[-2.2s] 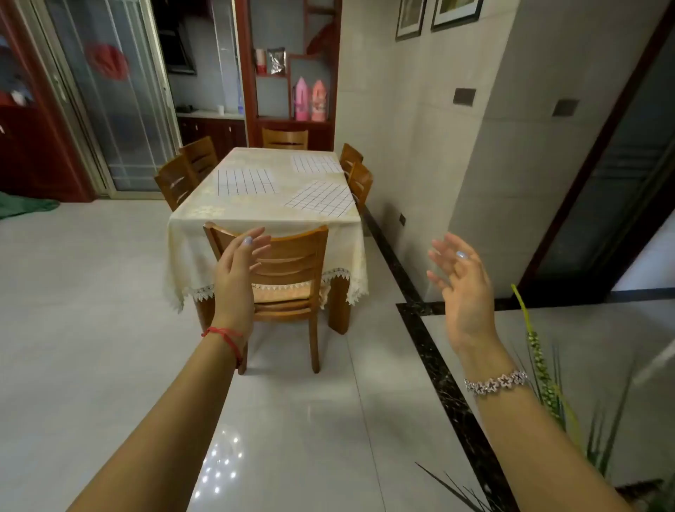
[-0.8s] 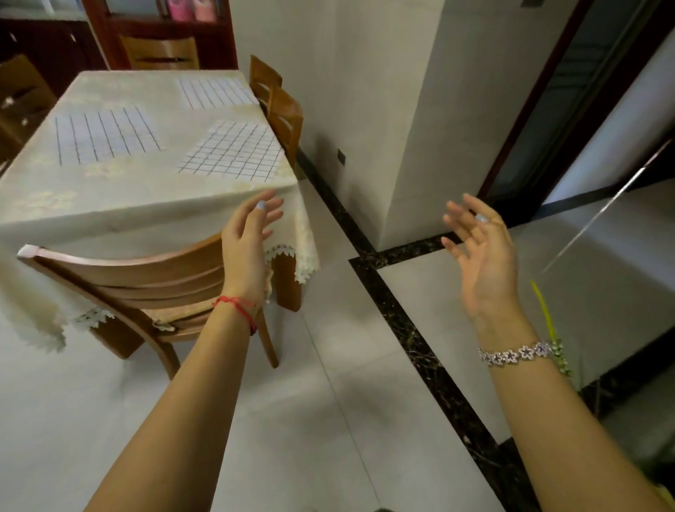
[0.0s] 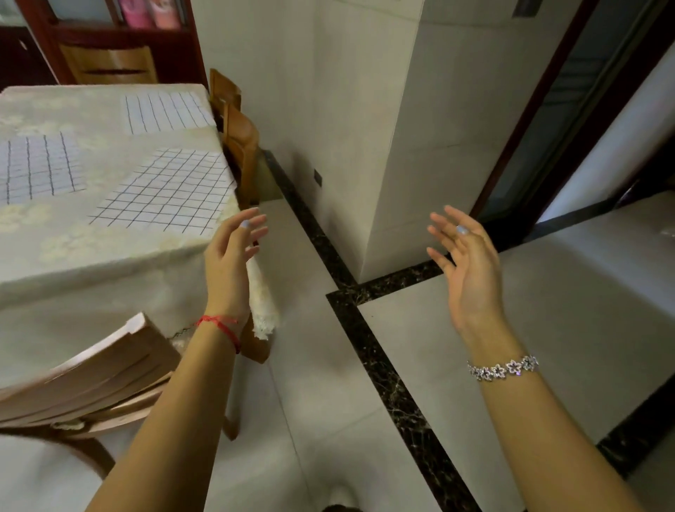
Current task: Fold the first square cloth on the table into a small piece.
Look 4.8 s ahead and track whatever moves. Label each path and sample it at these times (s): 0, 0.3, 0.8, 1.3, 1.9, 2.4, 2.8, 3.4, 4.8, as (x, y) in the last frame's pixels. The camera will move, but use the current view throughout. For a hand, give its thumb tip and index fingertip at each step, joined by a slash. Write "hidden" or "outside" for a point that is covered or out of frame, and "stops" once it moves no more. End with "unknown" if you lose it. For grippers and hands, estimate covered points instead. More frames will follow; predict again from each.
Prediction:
left hand: (247, 222)/(262, 210) (274, 181)/(286, 173) (275, 121)/(282, 116) (269, 95)/(276, 92) (269, 71)/(272, 67) (225, 74)/(221, 73) (177, 78)/(173, 76) (131, 117)/(125, 113) (173, 190)/(153, 200)
right hand: (455, 227)/(445, 206) (453, 184)/(444, 166) (401, 129)/(394, 116) (370, 98)/(365, 88) (343, 72)/(337, 64) (294, 65)/(287, 59) (242, 63)/(234, 57) (172, 86)/(162, 83) (171, 168)/(152, 171)

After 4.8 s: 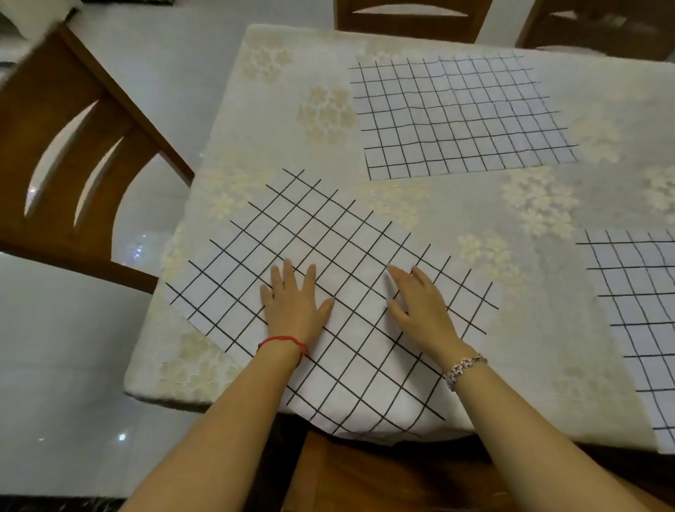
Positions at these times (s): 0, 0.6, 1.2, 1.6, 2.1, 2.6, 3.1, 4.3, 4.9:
white cloth with black grid pattern: (337, 306) (327, 291) (322, 285) (332, 286) (334, 286) (336, 286) (345, 260) (359, 251) (359, 259)
left hand: (329, 293)/(310, 260) (320, 268)/(300, 237) (303, 265)/(294, 240) (309, 283)/(302, 255) (296, 279)/(292, 248) (288, 287)/(292, 281) (262, 251)/(269, 244) (257, 273)/(275, 267) (268, 287)/(273, 276)
right hand: (390, 296)/(390, 264) (376, 277)/(376, 247) (381, 273)/(390, 243) (385, 268)/(394, 236) (401, 293)/(406, 261) (408, 303)/(405, 293) (424, 257)/(420, 251) (452, 298)/(439, 291) (434, 307)/(437, 284)

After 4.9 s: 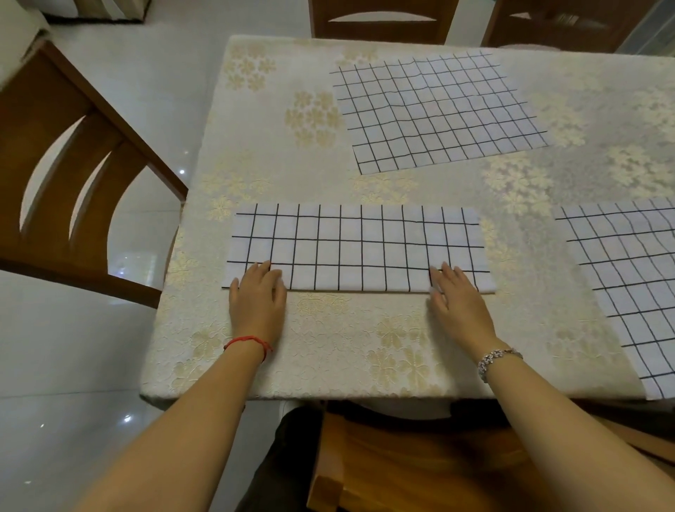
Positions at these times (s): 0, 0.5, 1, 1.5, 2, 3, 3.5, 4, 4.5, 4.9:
white cloth with black grid pattern: (359, 248) (358, 247) (357, 249) (355, 249) (356, 250) (356, 250) (357, 249) (369, 251) (388, 251) (393, 252)
left hand: (275, 280)/(278, 271) (335, 270)/(333, 247) (339, 282)/(333, 255) (287, 276)/(278, 251) (233, 274)/(206, 273) (231, 266)/(227, 270) (244, 247)/(219, 231) (255, 229)/(255, 222) (336, 216)/(323, 209) (327, 251)/(322, 238)
right hand: (434, 286)/(434, 265) (375, 279)/(375, 251) (386, 289)/(389, 259) (437, 284)/(450, 258) (388, 268)/(396, 240) (260, 294)/(269, 269) (266, 274)/(274, 281) (280, 278)/(286, 289) (336, 276)/(331, 300) (355, 286)/(344, 300)

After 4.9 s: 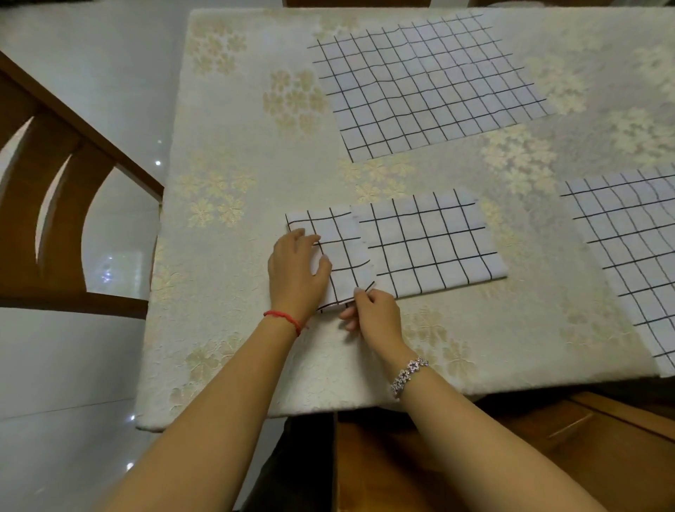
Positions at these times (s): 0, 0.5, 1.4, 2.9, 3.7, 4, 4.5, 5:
left hand: (324, 254)/(317, 239) (328, 309)/(332, 274) (300, 299)/(323, 259) (317, 259)/(307, 229) (446, 301)/(444, 286) (455, 311)/(460, 302) (474, 285)/(468, 286) (430, 282)/(429, 258)
right hand: (357, 289)/(347, 306) (356, 287)/(344, 306) (361, 299)/(352, 313) (338, 310)/(350, 265) (494, 281)/(495, 268) (515, 287)/(522, 279) (498, 264)/(484, 287) (490, 265)/(480, 275)

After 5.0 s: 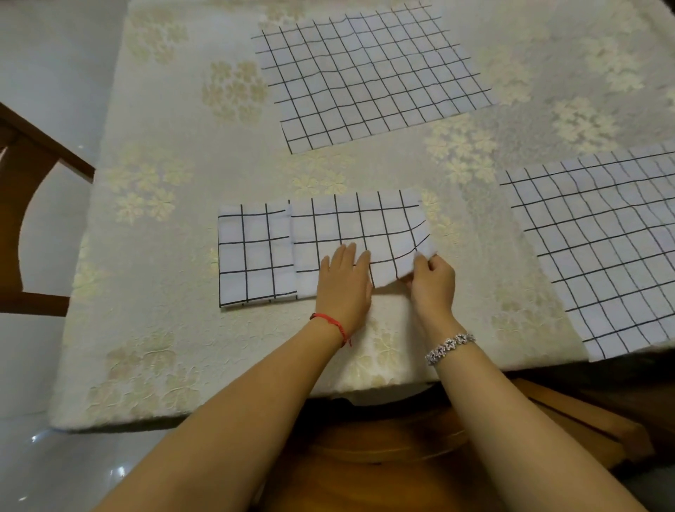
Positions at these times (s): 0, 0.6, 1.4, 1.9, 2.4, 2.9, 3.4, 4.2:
white cloth with black grid pattern: (321, 246) (295, 246) stops
left hand: (364, 273)/(365, 249) (319, 215)/(336, 225) (288, 232)/(291, 235) (283, 250)/(283, 224) (280, 245)/(278, 218) (341, 234)/(354, 212) (344, 224)/(352, 203) (330, 218)/(336, 194)
right hand: (419, 254)/(407, 264) (356, 254)/(354, 228) (332, 287)/(321, 260) (329, 290)/(320, 264) (326, 293)/(321, 266) (325, 289)/(331, 265) (322, 301)/(325, 271) (359, 264)/(363, 253)

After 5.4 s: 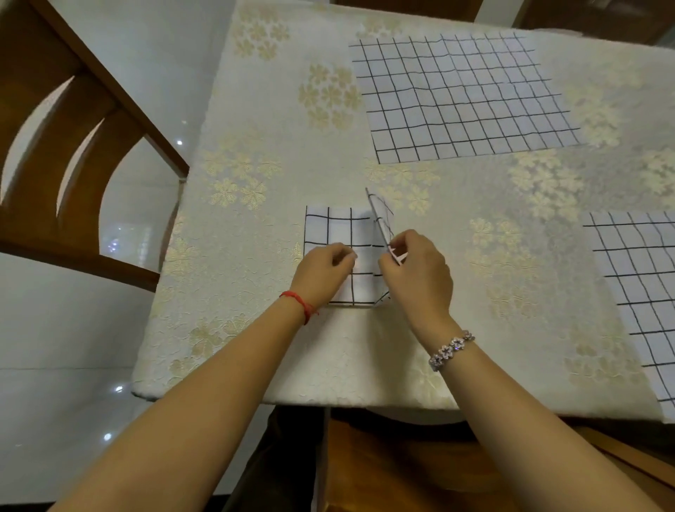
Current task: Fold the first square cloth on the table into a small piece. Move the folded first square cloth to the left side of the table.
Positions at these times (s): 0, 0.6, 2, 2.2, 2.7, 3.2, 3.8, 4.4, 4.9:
white cloth with black grid pattern: (353, 253) (330, 249) (325, 256) (325, 256) (326, 255) (326, 256) (328, 256) (343, 267) (410, 242)
left hand: (353, 252)/(355, 257) (313, 238)/(315, 243) (306, 242)/(306, 212) (307, 244)/(306, 214) (303, 246)/(301, 226) (312, 275)/(308, 241) (300, 247)/(291, 255) (317, 255)/(309, 262) (385, 231)/(371, 220)
right hand: (389, 247)/(392, 242) (342, 253)/(346, 242) (341, 245)/(352, 211) (343, 246)/(352, 214) (342, 252)/(352, 215) (337, 275)/(348, 236) (374, 256)/(382, 247) (368, 276)/(371, 280) (450, 251)/(445, 246)

